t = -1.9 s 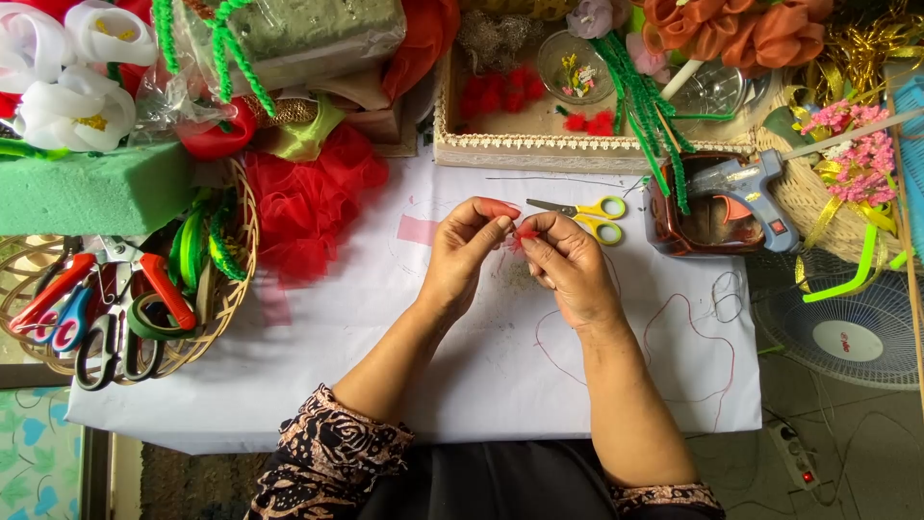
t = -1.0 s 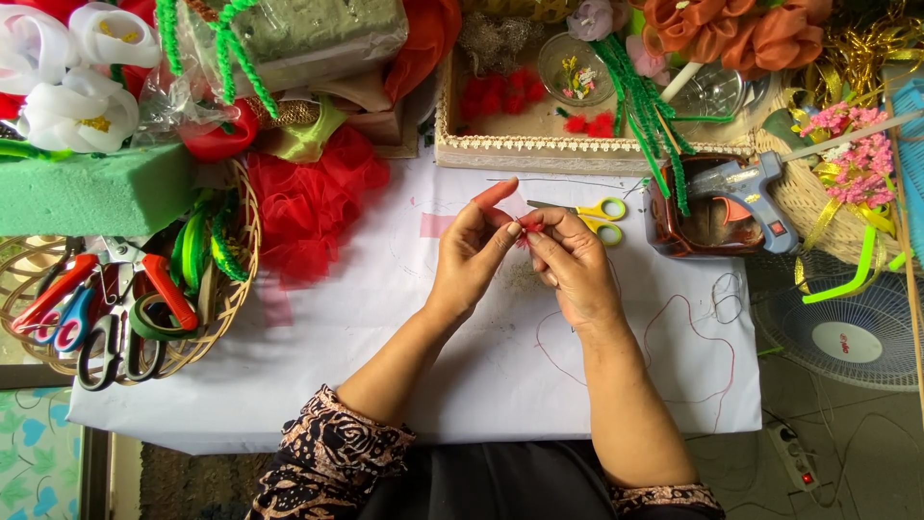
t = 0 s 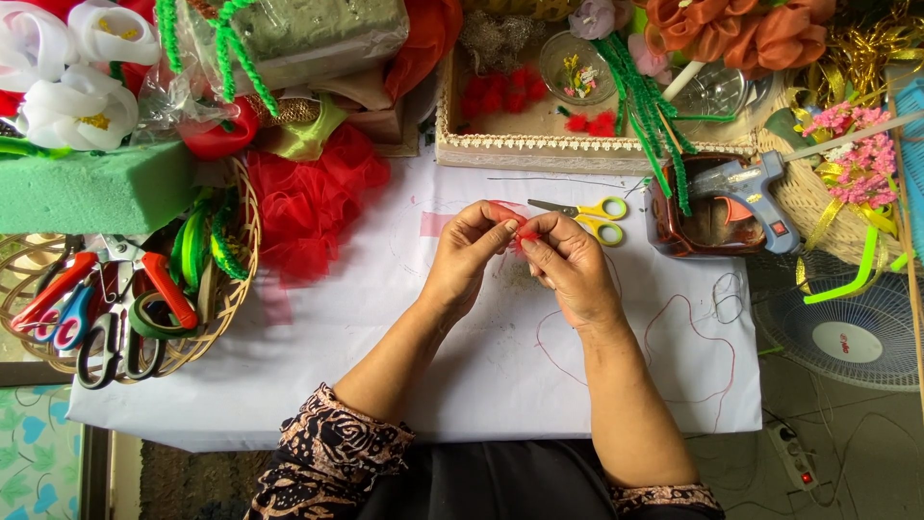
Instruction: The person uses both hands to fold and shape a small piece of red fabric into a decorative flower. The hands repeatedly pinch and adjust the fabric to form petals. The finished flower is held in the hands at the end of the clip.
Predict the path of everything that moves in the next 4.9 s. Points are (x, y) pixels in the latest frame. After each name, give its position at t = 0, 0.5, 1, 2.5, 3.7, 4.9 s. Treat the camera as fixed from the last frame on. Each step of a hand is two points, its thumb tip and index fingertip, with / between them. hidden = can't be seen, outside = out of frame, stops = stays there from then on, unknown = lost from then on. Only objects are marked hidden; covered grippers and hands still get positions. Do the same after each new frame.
left hand: (524, 219)/(522, 219) (523, 219)/(525, 210) (532, 228)/(540, 207) (507, 207)/(514, 196) (504, 206)/(511, 195) (516, 217)/(522, 207)

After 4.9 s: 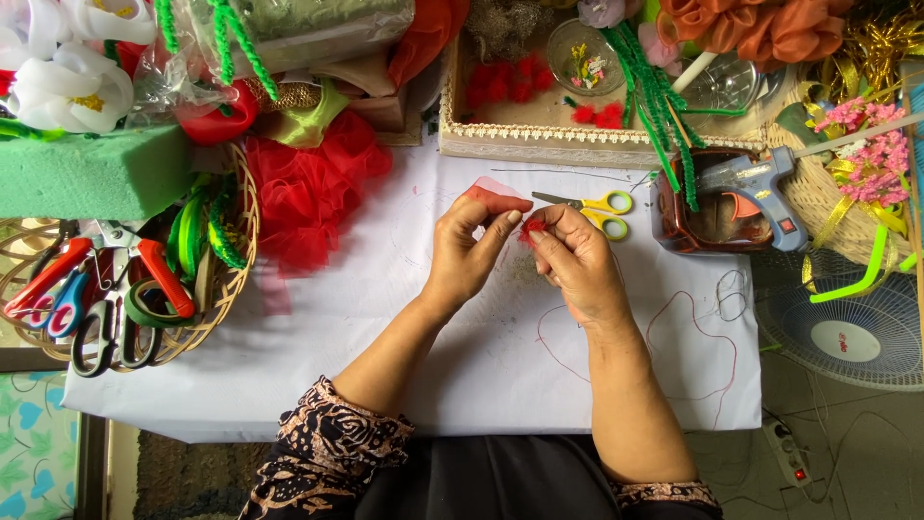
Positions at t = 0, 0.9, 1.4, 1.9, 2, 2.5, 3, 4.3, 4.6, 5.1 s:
left hand: (521, 210)/(528, 199) (517, 207)/(520, 178) (514, 200)/(516, 202) (519, 204)/(521, 200) (518, 202)/(519, 199) (535, 219)/(533, 191) (515, 198)/(517, 204) (519, 211)/(517, 213) (518, 212)/(517, 214) (510, 206)/(511, 199)

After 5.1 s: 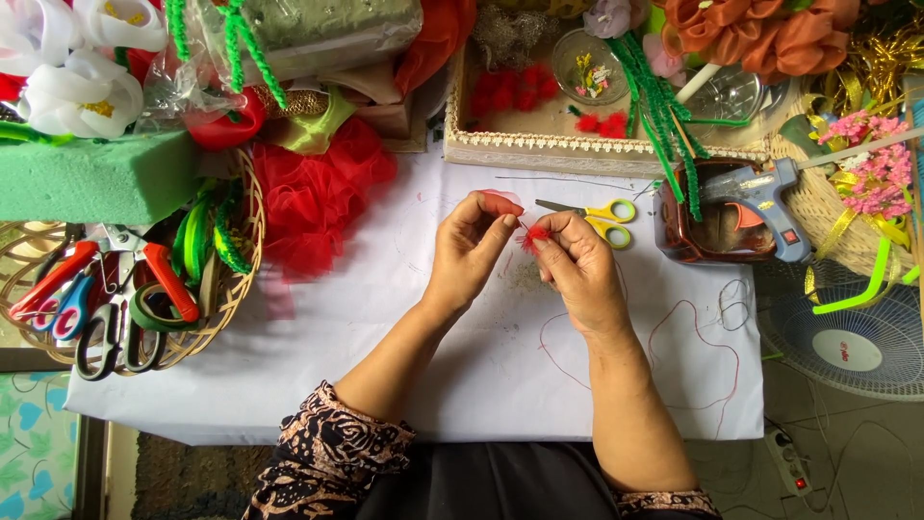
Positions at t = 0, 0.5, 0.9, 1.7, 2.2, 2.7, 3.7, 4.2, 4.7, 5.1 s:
left hand: (517, 215)/(518, 208) (529, 234)/(532, 234) (531, 226)/(524, 176) (524, 215)/(530, 202) (522, 215)/(528, 207) (515, 209)/(520, 203) (520, 213)/(525, 202) (534, 222)/(536, 212) (533, 223)/(537, 211) (540, 235)/(548, 233)

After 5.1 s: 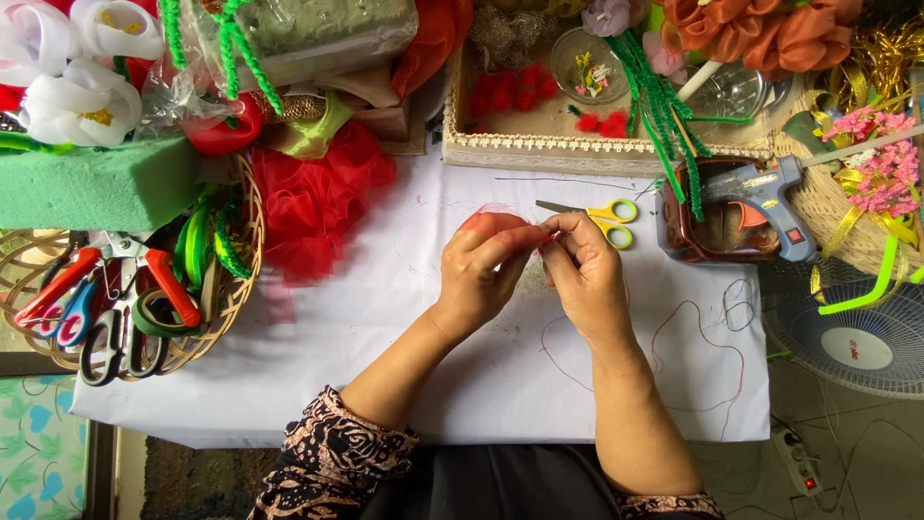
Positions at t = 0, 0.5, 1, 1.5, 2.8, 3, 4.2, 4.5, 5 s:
left hand: (538, 238)/(545, 236) (519, 218)/(525, 205) (517, 218)/(514, 208) (521, 217)/(517, 211) (542, 239)/(539, 235) (534, 235)/(537, 233) (507, 214)/(514, 208) (525, 225)/(531, 222) (500, 201)/(504, 198)

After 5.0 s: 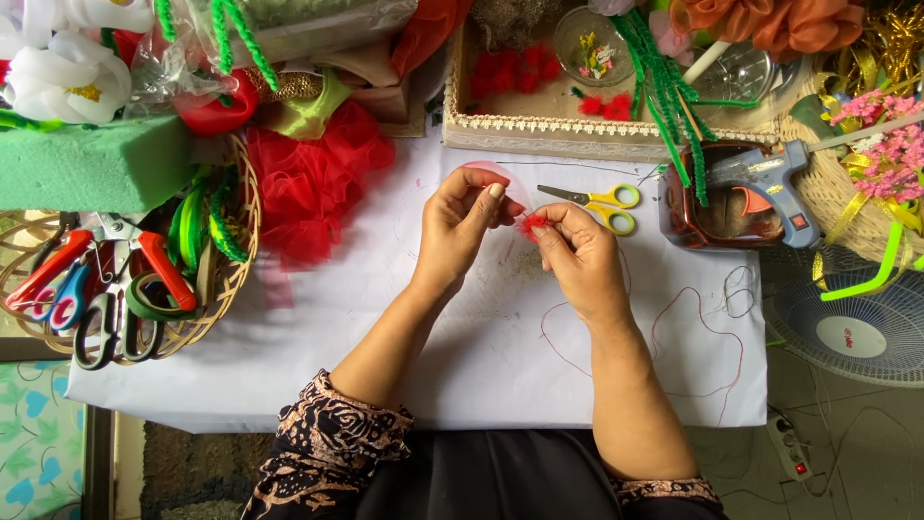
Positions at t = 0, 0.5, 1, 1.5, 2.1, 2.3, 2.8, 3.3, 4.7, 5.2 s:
left hand: (503, 184)/(507, 181) (531, 212)/(522, 192) (525, 206)/(514, 194) (522, 205)/(509, 192) (518, 209)/(511, 197) (514, 204)/(506, 191) (523, 212)/(515, 193) (508, 191)/(526, 197) (519, 199)/(519, 189) (501, 187)/(531, 194)
right hand: (538, 225)/(530, 223) (543, 223)/(536, 218) (544, 221)/(537, 217) (538, 221)/(532, 219) (540, 225)/(532, 202) (543, 223)/(529, 205) (545, 221)/(536, 212) (540, 220)/(535, 213) (537, 214)/(529, 202) (530, 215)/(523, 203)

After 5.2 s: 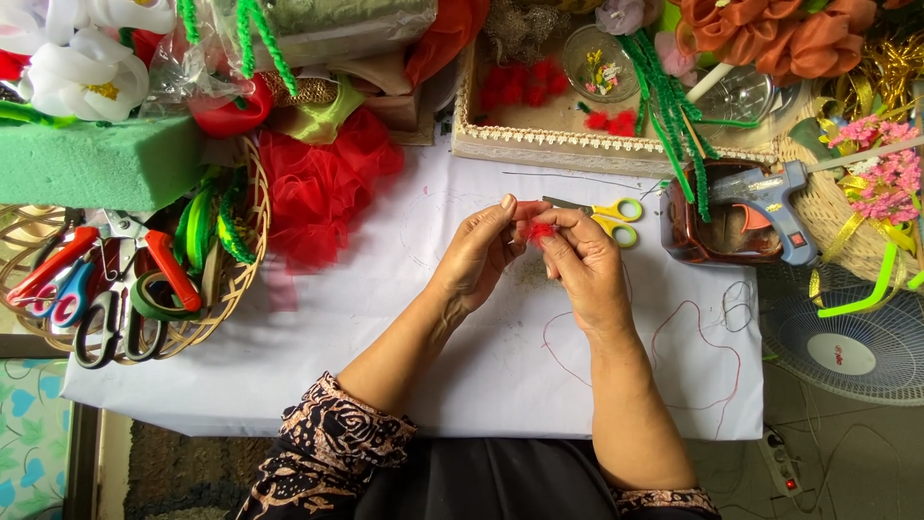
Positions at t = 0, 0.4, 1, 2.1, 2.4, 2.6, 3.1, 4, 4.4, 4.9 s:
left hand: (512, 197)/(541, 205) (513, 199)/(523, 169) (537, 214)/(544, 201) (535, 212)/(542, 198) (536, 213)/(545, 202) (543, 220)/(551, 209) (533, 212)/(543, 202) (547, 225)/(557, 223) (541, 220)/(550, 216) (535, 216)/(546, 205)
right hand: (541, 225)/(533, 213) (547, 229)/(542, 214) (550, 229)/(545, 221) (540, 235)/(535, 224) (544, 232)/(539, 227) (541, 232)/(539, 230) (554, 235)/(551, 234) (557, 233)/(553, 231) (553, 233)/(548, 227) (549, 233)/(537, 203)

